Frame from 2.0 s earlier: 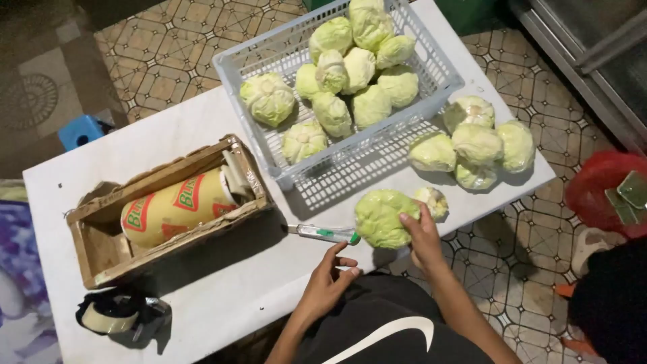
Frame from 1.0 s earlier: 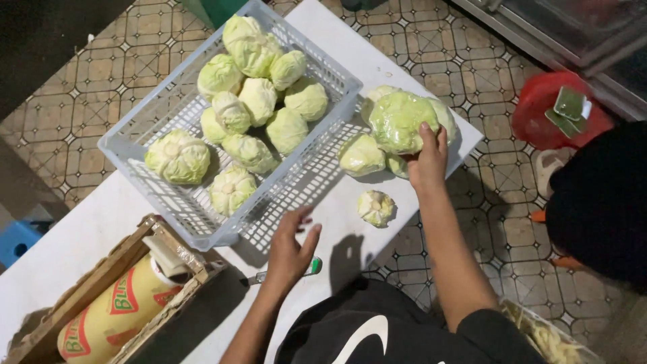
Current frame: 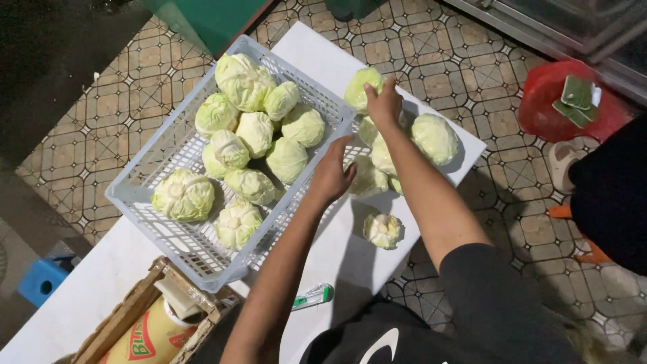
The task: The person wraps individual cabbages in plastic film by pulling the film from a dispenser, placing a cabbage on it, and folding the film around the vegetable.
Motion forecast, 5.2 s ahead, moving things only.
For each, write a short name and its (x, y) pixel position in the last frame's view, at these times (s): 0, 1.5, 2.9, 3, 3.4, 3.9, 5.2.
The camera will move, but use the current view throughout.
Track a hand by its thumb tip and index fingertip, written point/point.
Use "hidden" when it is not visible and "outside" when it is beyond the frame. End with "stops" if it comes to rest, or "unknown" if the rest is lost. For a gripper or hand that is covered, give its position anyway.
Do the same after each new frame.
small pale cabbage: (229, 150) (215, 143) (272, 352) outside outside outside outside
left hand: (355, 164)/(352, 136) (242, 264)/(254, 278) outside/(260, 340) outside/(245, 349) outside outside outside
right hand: (365, 84)/(385, 83) (202, 168)/(214, 133) outside/(277, 350) outside outside outside outside

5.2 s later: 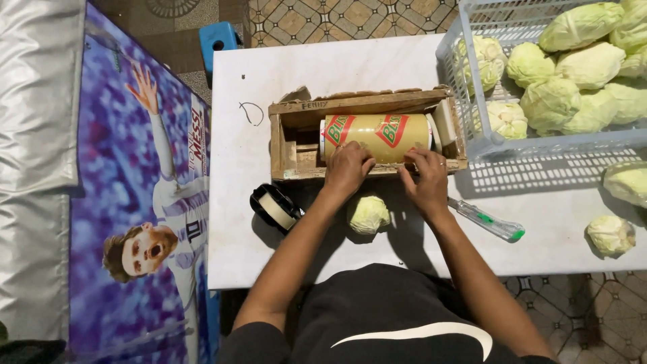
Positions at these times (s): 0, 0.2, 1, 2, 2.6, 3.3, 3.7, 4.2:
left hand: (376, 162)/(371, 159) (374, 156)/(369, 155) (376, 150)/(371, 150) (337, 141)/(338, 140) (389, 166)/(382, 155) (419, 142)/(418, 150) (419, 137)/(418, 152) (415, 135)/(416, 150)
right hand: (399, 169)/(405, 155) (404, 167)/(407, 156) (390, 158)/(396, 153) (402, 162)/(401, 157) (422, 153)/(417, 157) (430, 162)/(438, 161) (410, 155)/(420, 151) (428, 151)/(426, 151)

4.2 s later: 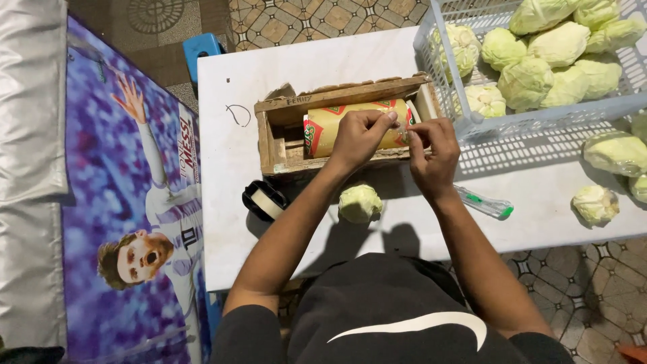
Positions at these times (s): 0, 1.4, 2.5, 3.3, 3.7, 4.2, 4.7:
small pale cabbage: (360, 204) (360, 204) (360, 204) (360, 204) (348, 206) (368, 164) (362, 156)
left hand: (396, 112)/(399, 127) (397, 109)/(401, 123) (400, 129)/(398, 131) (403, 126)/(394, 129) (399, 120)/(387, 123) (408, 104)/(390, 114) (406, 79)/(387, 96)
right hand: (411, 128)/(409, 127) (395, 131)/(402, 131) (425, 125)/(432, 132) (373, 189)/(385, 183) (349, 225)/(359, 195) (375, 168)/(378, 145) (363, 157)/(372, 144)

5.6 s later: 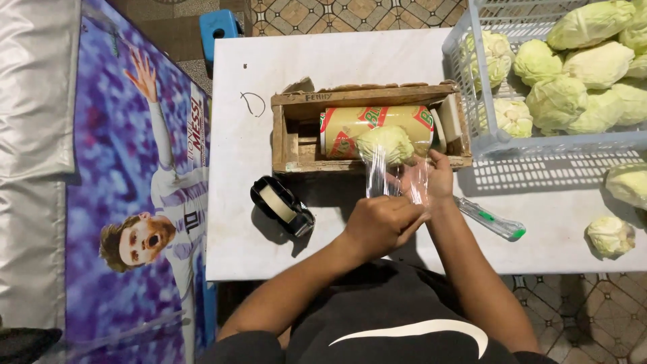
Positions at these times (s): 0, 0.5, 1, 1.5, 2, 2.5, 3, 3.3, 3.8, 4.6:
small pale cabbage: (385, 147) (382, 154) (383, 158) (384, 164) (386, 163) (389, 165) (392, 174) (392, 177) (387, 182) (384, 201)
left hand: (424, 216)/(422, 214) (404, 210)/(401, 206) (374, 240)/(375, 234) (380, 153)/(379, 165) (389, 157)/(382, 156) (394, 165)/(383, 159) (397, 198)/(385, 155) (387, 208)/(384, 159) (380, 207)/(355, 160) (385, 207)/(375, 179)
right hand: (434, 148)/(404, 147) (399, 143)/(394, 143) (395, 153)/(397, 139) (395, 170)/(400, 143) (429, 184)/(419, 172) (420, 188)/(390, 198) (433, 176)/(395, 182) (438, 162)/(392, 174) (397, 181)/(392, 170) (387, 225)/(400, 184)

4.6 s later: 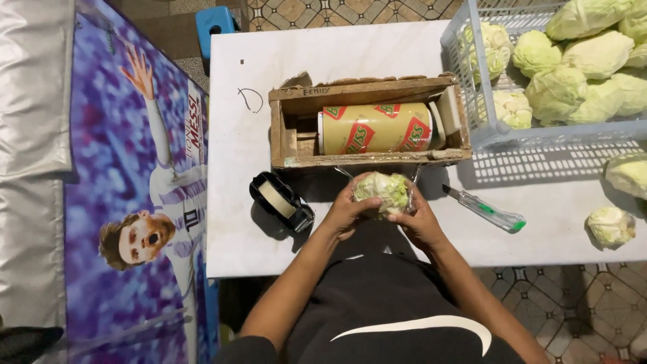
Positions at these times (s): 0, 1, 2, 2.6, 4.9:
small pale cabbage: (382, 194) (378, 201) (375, 208) (369, 210) (376, 225)
clear and green utility knife: (487, 209) (503, 208) (375, 152) (476, 154) (474, 221)
left hand: (383, 201)/(373, 173) (377, 206)/(367, 181) (373, 207)/(367, 189) (363, 209)/(359, 192) (368, 232)/(365, 202)
right hand: (386, 218)/(399, 177) (491, 220)/(499, 209) (387, 157)/(381, 154) (497, 164)/(477, 150) outside

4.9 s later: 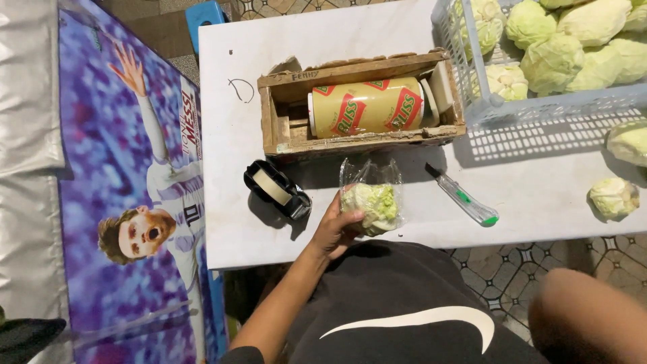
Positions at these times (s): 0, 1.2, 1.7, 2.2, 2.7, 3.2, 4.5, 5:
small pale cabbage: (370, 207) (386, 196) (384, 201) (382, 210) (386, 214) (388, 222) (381, 204) (405, 233)
left hand: (362, 214)/(358, 185) (357, 186)/(361, 137) (363, 154)/(366, 156) (372, 192)/(374, 185) (373, 155)/(375, 154) (380, 182)/(394, 171) (378, 169)/(394, 169) (404, 211)/(415, 215)
right hand: outside (384, 224)/(389, 165) (381, 229)/(384, 176) (377, 237)/(378, 186) (382, 242)/(389, 189) (389, 246)/(390, 194) (393, 240)/(415, 192) (421, 182)/(379, 201)

